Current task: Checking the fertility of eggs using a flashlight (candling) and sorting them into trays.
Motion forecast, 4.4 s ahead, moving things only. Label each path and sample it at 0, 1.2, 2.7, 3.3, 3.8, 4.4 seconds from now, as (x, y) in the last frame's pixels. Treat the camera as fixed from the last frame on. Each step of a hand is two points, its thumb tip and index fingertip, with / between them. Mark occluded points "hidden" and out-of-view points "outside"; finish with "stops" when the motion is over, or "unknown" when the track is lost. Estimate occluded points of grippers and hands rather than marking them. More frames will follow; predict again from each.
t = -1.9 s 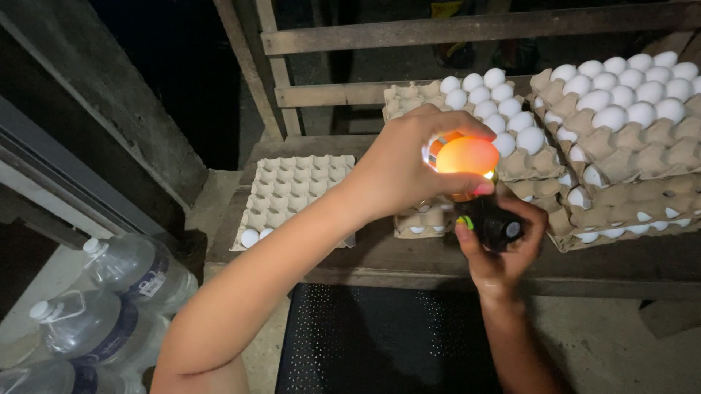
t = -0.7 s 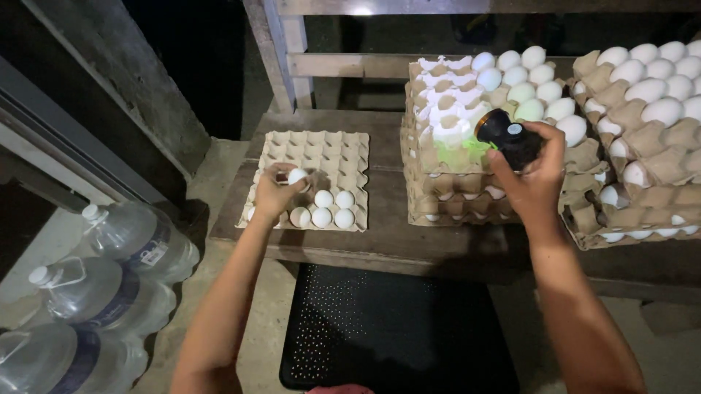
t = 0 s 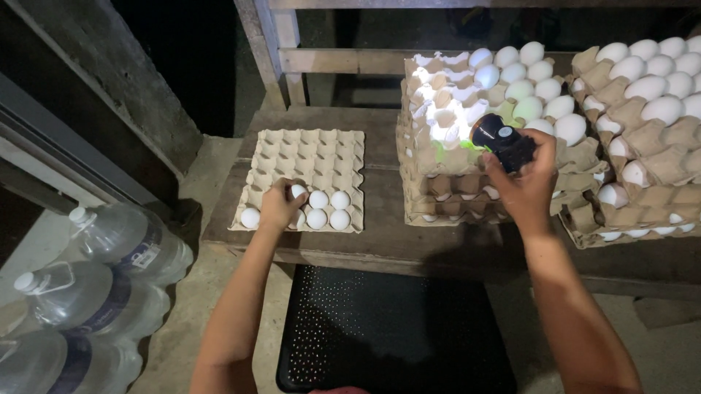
black flashlight: (503, 142) (491, 146) (482, 149) (491, 153) (513, 172) (507, 212)
white egg: (487, 76) (487, 76) hidden (458, 92) (452, 126) (443, 173)
left hand: (308, 195)/(292, 186) (349, 134)/(334, 108) (465, 93)/(473, 67) (469, 99)/(464, 74) (460, 142)/(449, 100) (455, 200)/(436, 143)
right hand: (486, 158)/(518, 133) (476, 162)/(505, 138) (465, 166)/(499, 137) (473, 167)/(508, 142) (497, 197)/(554, 170) (484, 241)/(552, 212)

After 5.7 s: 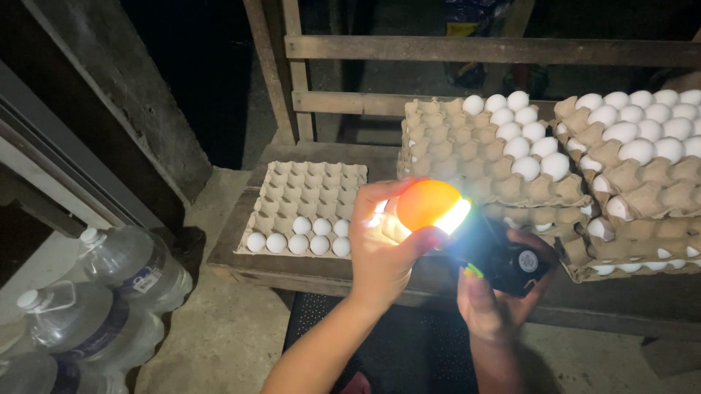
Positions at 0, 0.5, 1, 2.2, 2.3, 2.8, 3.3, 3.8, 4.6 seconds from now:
black flashlight: (498, 254) (486, 247) (408, 219) (457, 227) (457, 227) (462, 224) (469, 223) (510, 219) (585, 243)
white egg: (429, 207) (422, 205) (350, 190) (286, 224) (286, 224) (287, 225) (288, 226) (292, 226) (305, 227)
left hand: (439, 234)/(407, 187) (433, 227)/(402, 187) (361, 199)/(345, 175) (286, 238)/(292, 218) (285, 238)/(291, 219) (284, 238)/(290, 218) (282, 235)/(294, 215) (357, 181)/(356, 172) (520, 182)/(528, 159)
right hand: (475, 277)/(516, 242) (467, 272)/(502, 236) (403, 242)/(430, 211) (450, 247)/(479, 221) (450, 248)/(480, 221) (453, 243)/(484, 218) (460, 242)/(492, 218) (495, 237)/(533, 215) (566, 255)/(609, 248)

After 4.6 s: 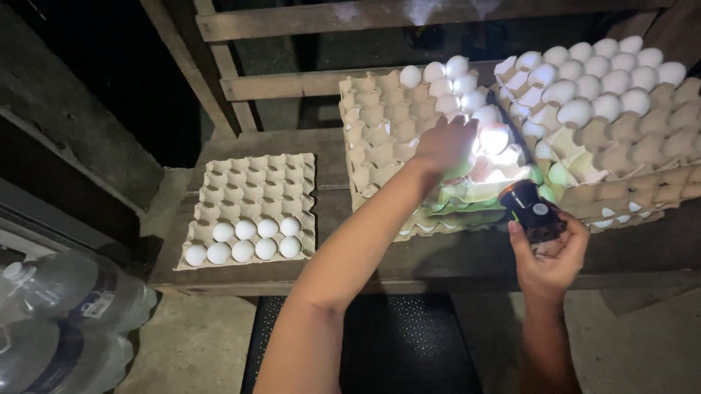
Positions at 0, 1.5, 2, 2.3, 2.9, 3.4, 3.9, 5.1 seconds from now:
black flashlight: (532, 211) (496, 195) (480, 198) (465, 193) (443, 206) (439, 199) (434, 199) (430, 192)
white egg: hidden (449, 168) (423, 182) (395, 186) (348, 193) (354, 189) (349, 194) (352, 160)
left hand: (468, 153)/(475, 127) (437, 190)/(457, 138) (415, 204)/(439, 147) (392, 211)/(412, 148) (360, 218)/(360, 164) (366, 213)/(368, 155) (360, 216)/(363, 166) (383, 161)/(347, 141)
right hand: (515, 226)/(555, 215) (487, 224)/(530, 184) (476, 228)/(517, 187) (458, 227)/(494, 182) (435, 245)/(479, 181) (433, 239)/(472, 176) (430, 234)/(464, 175) (414, 224)/(460, 184)

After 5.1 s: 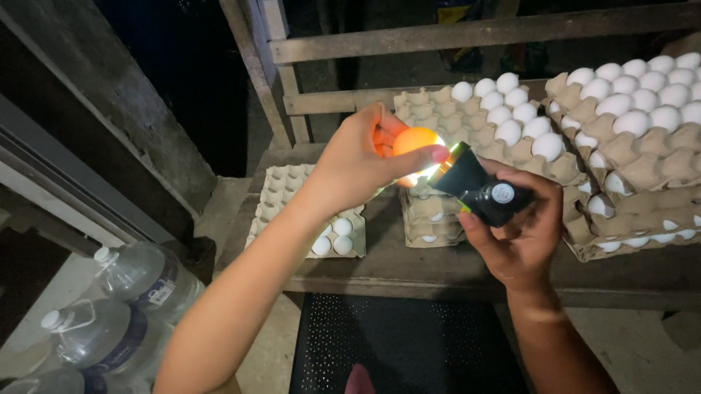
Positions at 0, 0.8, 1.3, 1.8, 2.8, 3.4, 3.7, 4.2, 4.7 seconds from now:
black flashlight: (480, 186) (477, 187) (506, 168) (509, 173) (509, 176) (506, 175) (491, 180) (509, 177) (603, 176)
white egg: (418, 150) (343, 165) (263, 210) (259, 228) (264, 228) stops
left hand: (441, 155)/(406, 141) (366, 178)/(339, 154) (271, 217)/(261, 200) (266, 235)/(261, 217) (272, 235)/(261, 224) (270, 229)/(258, 217) (272, 197)/(255, 183) (415, 162)/(407, 143) (537, 149)/(548, 121)
right hand: (465, 215)/(509, 179) (467, 211)/(503, 184) (495, 188)/(525, 167) (499, 196)/(529, 176) (497, 197)/(528, 177) (494, 194)/(525, 175) (479, 197)/(508, 173) (495, 198)/(523, 173) (596, 188)/(628, 175)

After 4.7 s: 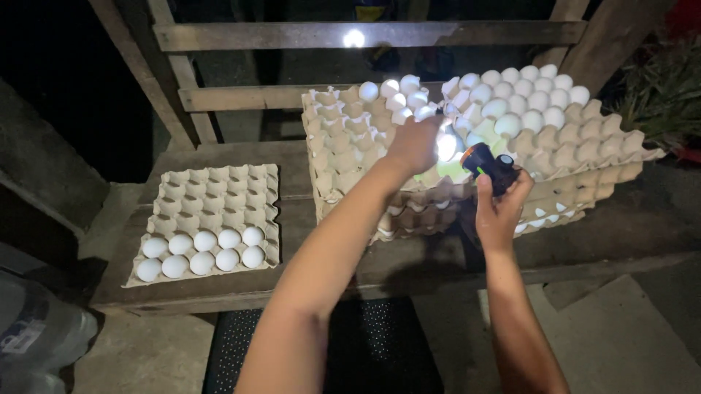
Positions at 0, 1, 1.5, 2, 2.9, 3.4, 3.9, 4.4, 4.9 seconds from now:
black flashlight: (490, 167) (486, 156) (483, 158) (488, 160) (434, 184) (381, 177) (369, 171) (362, 210) (375, 224)
white egg: (445, 146) (454, 143) (451, 145) (454, 140) (391, 161) (288, 168) (227, 164) (224, 162) (288, 175)
left hand: (437, 143)/(444, 116) (454, 151)/(444, 126) (440, 156)/(442, 136) (441, 155)/(440, 125) (381, 196)/(368, 129) (314, 203)/(295, 117) (284, 185)/(264, 109) (309, 171)/(290, 112) (351, 188)/(336, 124)
right hand: (484, 179)/(509, 165) (476, 158)/(504, 142) (474, 164)/(498, 147) (480, 165)/(503, 150) (443, 206)/(473, 169) (392, 205)/(416, 159) (372, 206)/(411, 149) (344, 246)/(408, 204) (347, 255)/(409, 224)

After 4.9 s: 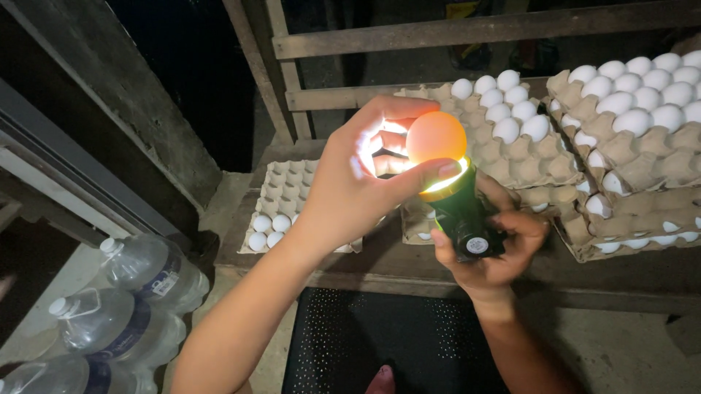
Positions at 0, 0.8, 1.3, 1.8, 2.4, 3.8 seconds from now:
black flashlight: (462, 212) (422, 203) (449, 192) (457, 190) (481, 182) (520, 162)
white egg: (436, 140) (334, 179) (339, 193) (339, 197) hidden (350, 194)
left hand: (448, 173)/(437, 115) (347, 189)/(335, 170) (355, 199)/(341, 188) (350, 207)/(340, 190) (351, 181)/(338, 170) (468, 100)/(479, 74)
right hand: (431, 239)/(498, 215) (414, 218)/(433, 191) (439, 207)/(462, 181) (450, 205)/(475, 179) (472, 198)/(501, 175) (510, 176)/(542, 156)

